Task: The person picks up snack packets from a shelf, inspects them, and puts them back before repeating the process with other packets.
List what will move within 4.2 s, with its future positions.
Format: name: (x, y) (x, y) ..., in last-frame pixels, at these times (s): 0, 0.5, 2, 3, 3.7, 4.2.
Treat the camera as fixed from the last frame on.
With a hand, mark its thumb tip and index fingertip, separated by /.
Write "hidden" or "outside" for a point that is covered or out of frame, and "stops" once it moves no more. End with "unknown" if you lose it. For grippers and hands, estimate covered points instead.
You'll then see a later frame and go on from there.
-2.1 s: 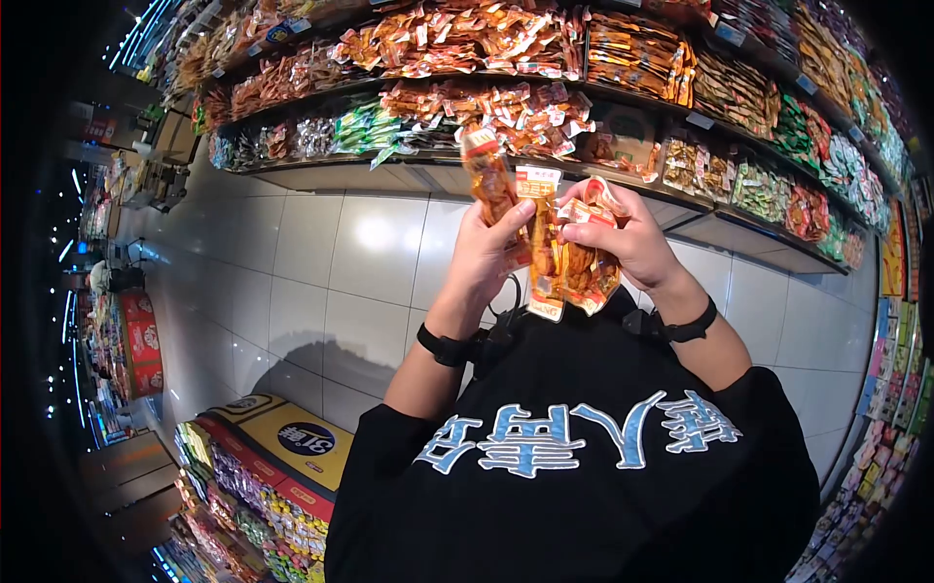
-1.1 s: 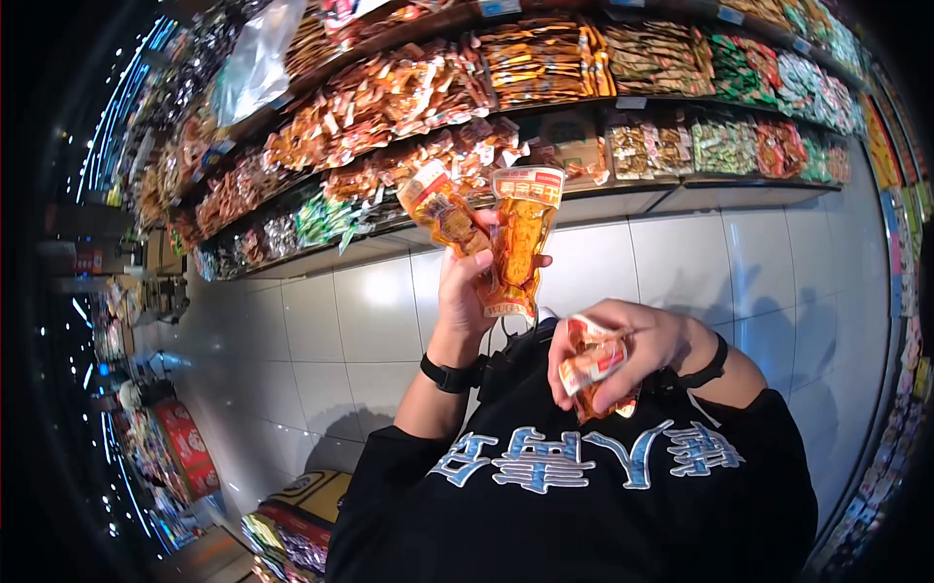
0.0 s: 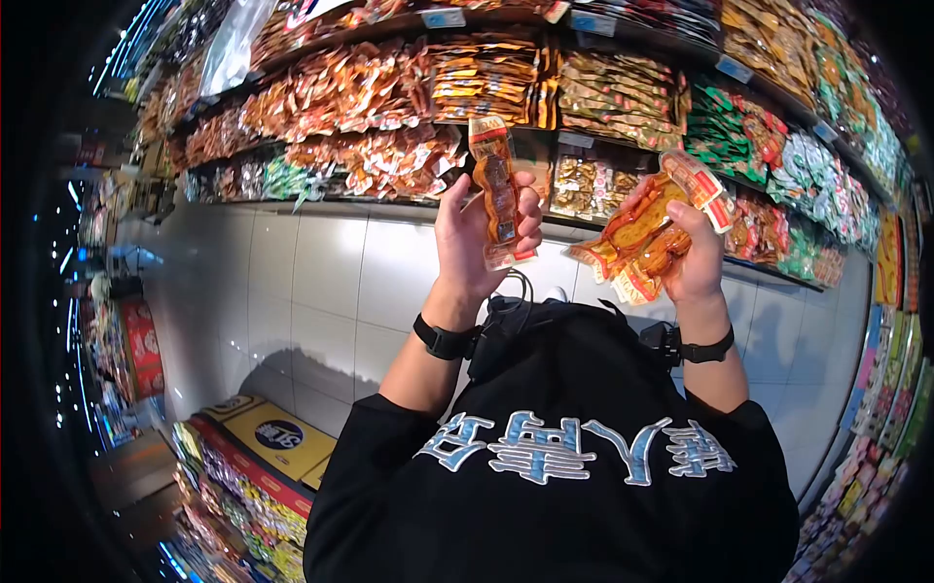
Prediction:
bunch of orange snack packets: (652, 229) (484, 213) (287, 196) (394, 67) (317, 118) (248, 130)
orange snack packet: (498, 192) (370, 206) (279, 180) (381, 93) hidden hidden
left hand: (468, 175)/(527, 178) (363, 195)/(374, 188) (264, 182)/(271, 172) (359, 104)/(384, 95) (296, 107)/(322, 103) (238, 124)/(250, 119)
right hand: (674, 205)/(648, 169) (453, 211)/(458, 181) (275, 186)/(278, 165) (392, 37)/(392, 33) (311, 75)/(307, 95) (282, 96)/(292, 104)

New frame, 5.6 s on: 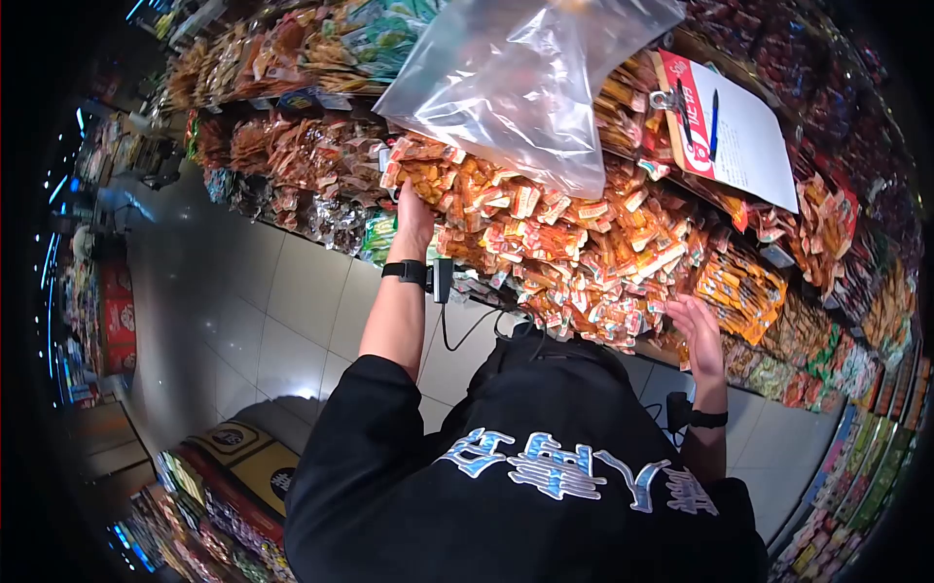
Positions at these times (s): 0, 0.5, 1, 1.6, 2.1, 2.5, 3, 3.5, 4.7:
bunch of orange snack packets: (425, 175) (442, 183) hidden hidden hidden hidden hidden hidden hidden
bunch of orange snack packets: hidden hidden hidden hidden hidden hidden hidden (661, 342) (698, 359)
left hand: (408, 176)/(427, 172) (429, 195)/(428, 209) (483, 267)/(470, 277) (518, 371)/(498, 371) (509, 390)/(494, 389) (505, 399)/(493, 396) (511, 401)/(499, 397) (528, 393)/(519, 390) (593, 393)/(592, 387)
right hand: (692, 302)/(680, 296) (729, 351)/(720, 350) (682, 356)/(684, 355) (633, 317)/(634, 314) (645, 345)/(657, 333) (646, 335)/(649, 331) (650, 343)/(650, 339) (659, 354)/(656, 348) (701, 375)/(705, 369)

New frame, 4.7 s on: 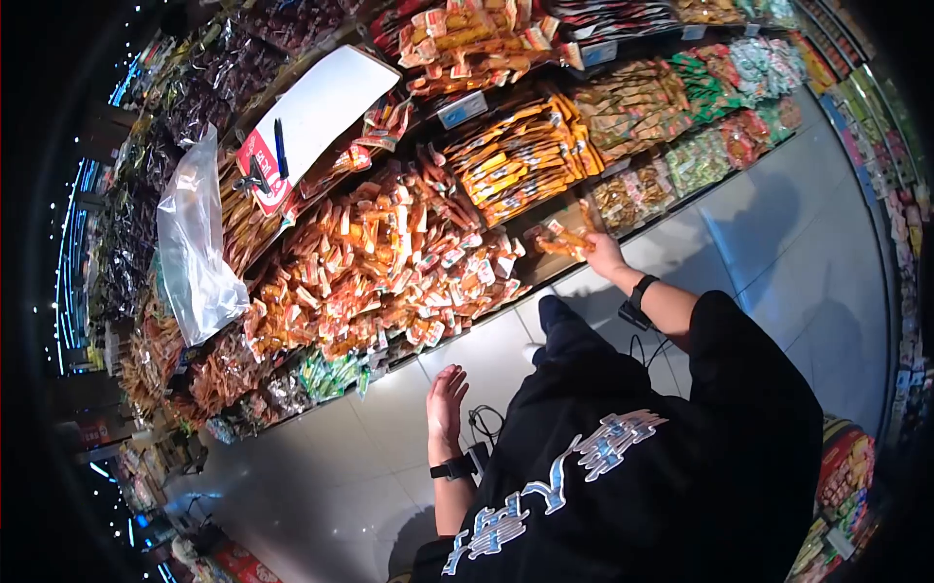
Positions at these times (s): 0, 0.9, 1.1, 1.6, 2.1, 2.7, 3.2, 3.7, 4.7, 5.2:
bunch of orange snack packets: (563, 240) (533, 302) (606, 266) (685, 221) (725, 244) (727, 223) (727, 261) (738, 262) (717, 262) (707, 286)
left hand: (445, 373)/(455, 365) (526, 318)/(508, 299) (599, 271)/(581, 263) (661, 221)/(674, 220) (700, 248)/(670, 216) (716, 255)/(681, 221) (667, 256)/(678, 208) (715, 248)/(681, 220) (713, 267)/(698, 223) (729, 299)/(696, 257)
right hand: (581, 249)/(582, 240) (573, 317)/(550, 296) (637, 266)/(620, 254) (711, 207)/(695, 197) (750, 216)/(750, 207) (753, 203)/(739, 188) (760, 254)/(755, 255) (782, 285)/(777, 280) (762, 227)/(752, 203) (763, 240)/(753, 221)

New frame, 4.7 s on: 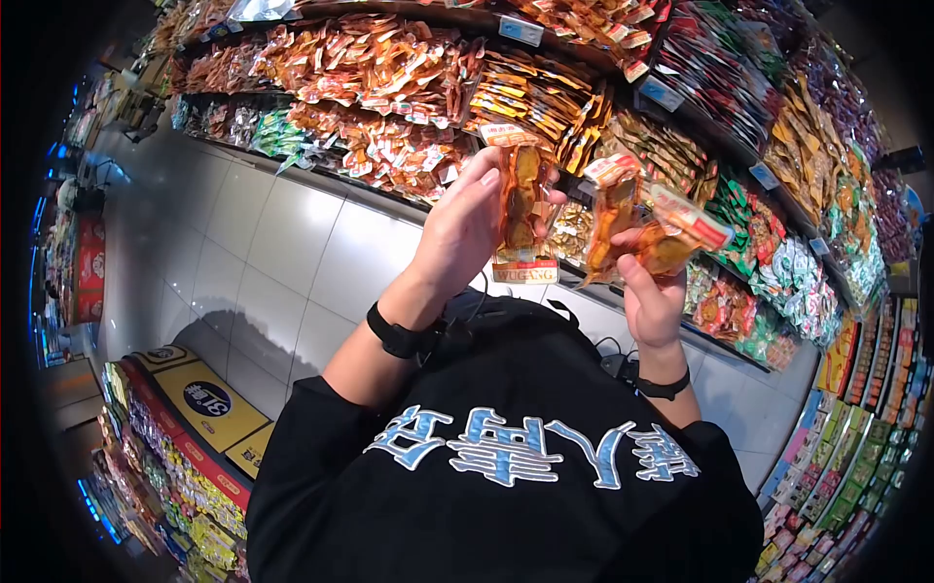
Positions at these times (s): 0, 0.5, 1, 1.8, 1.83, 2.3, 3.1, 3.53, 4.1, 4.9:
bunch of orange snack packets: (528, 211) (506, 216) (537, 256) (357, 297) (354, 298) (337, 292) (425, 192) (312, 164) (268, 65) (281, 69)
left hand: (498, 171)/(534, 150) (498, 234)/(505, 172) (519, 261)/(523, 215) (302, 328)/(309, 290) (299, 330)/(306, 292) (311, 318)/(320, 284) (407, 166)/(412, 162) (280, 131)/(286, 130) (244, 48)/(248, 47) (244, 72)/(252, 75)
right hand: (621, 265)/(630, 233) (610, 276)/(614, 245) (547, 279)/(532, 261) (313, 352)/(332, 337) (310, 353)/(330, 334) (304, 351)/(321, 301) (405, 202)/(416, 178) (369, 146)/(376, 140) (340, 112)/(348, 109) (331, 104)/(342, 103)

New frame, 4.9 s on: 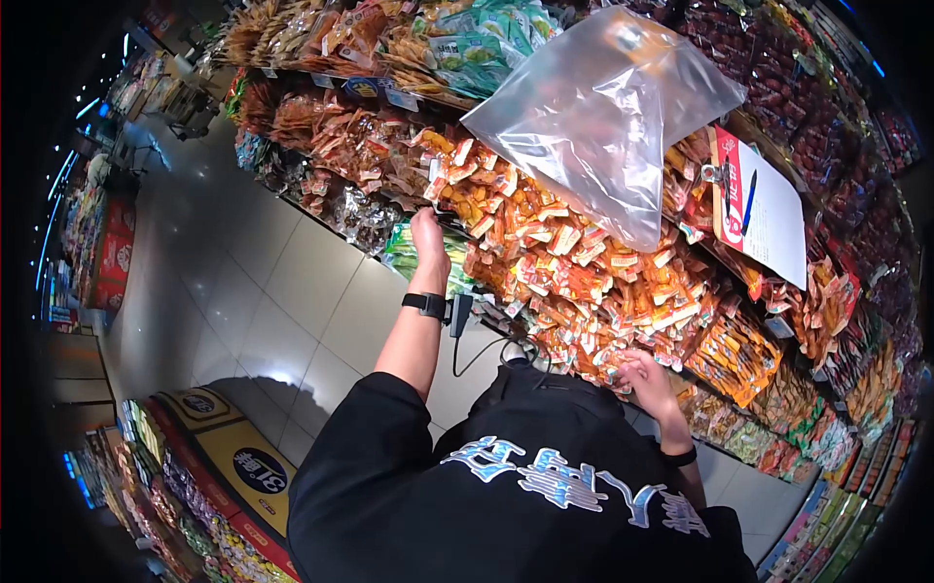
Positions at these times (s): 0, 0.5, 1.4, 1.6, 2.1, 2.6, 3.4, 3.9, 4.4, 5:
orange snack packet: hidden hidden hidden hidden hidden hidden (665, 403) (679, 414) (677, 471) (590, 531)
orange snack packet: hidden hidden hidden hidden hidden hidden hidden hidden (678, 484) (610, 550)
left hand: (431, 203)/(433, 201) (449, 207)/(467, 213) (557, 429)/(542, 420) (560, 445)/(546, 435) (558, 467)/(548, 458) (550, 477)/(542, 469) (574, 463)/(565, 456) (628, 441)/(622, 435) (670, 475)/(671, 467) (578, 548)/(594, 528)
right hand: (625, 368)/(624, 356) (654, 401)/(653, 395) (675, 418)/(677, 409) (671, 415)/(671, 410) (667, 405)/(665, 397) (653, 399)/(658, 394) (659, 408)/(660, 404) (685, 421)/(684, 414) (693, 465)/(683, 465) (625, 527)/(622, 523)

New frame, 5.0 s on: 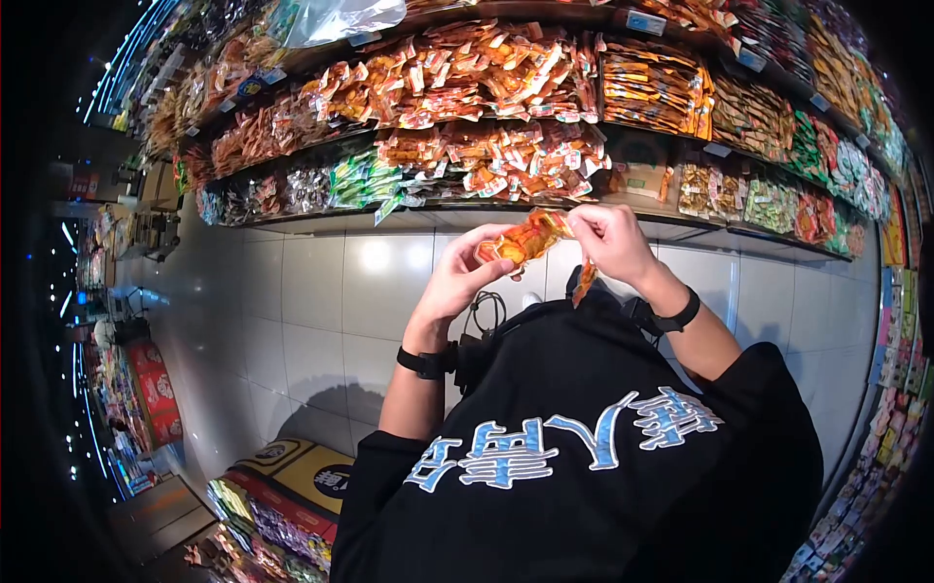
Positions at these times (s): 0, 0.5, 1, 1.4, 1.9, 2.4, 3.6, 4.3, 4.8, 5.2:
orange snack packet: (521, 242) (586, 263) (701, 328) (752, 386) (628, 414) (507, 452) (462, 422) (517, 386) (598, 290) (682, 226)
orange snack packet: (585, 277) (632, 328) (728, 362) (746, 413) (724, 408) (544, 442) (520, 421) (572, 406) (697, 298) (704, 209)
left hand: (512, 263)/(517, 231) (527, 274)/(532, 254) (652, 340)/(657, 336) (762, 400)/(761, 397) (620, 380)/(630, 374) (505, 409)/(513, 414) (465, 392)/(454, 392) (523, 359)/(513, 352) (597, 261)/(600, 256) (685, 185)/(693, 188)
right hand: (569, 224)/(570, 229) (652, 248)/(645, 267) (750, 299)/(740, 315) (764, 358)/(753, 371) (766, 360)/(754, 373) (586, 461)/(592, 464) (549, 450)/(543, 449) (571, 453)/(589, 439) (703, 300)/(730, 248) (716, 200)/(712, 175)

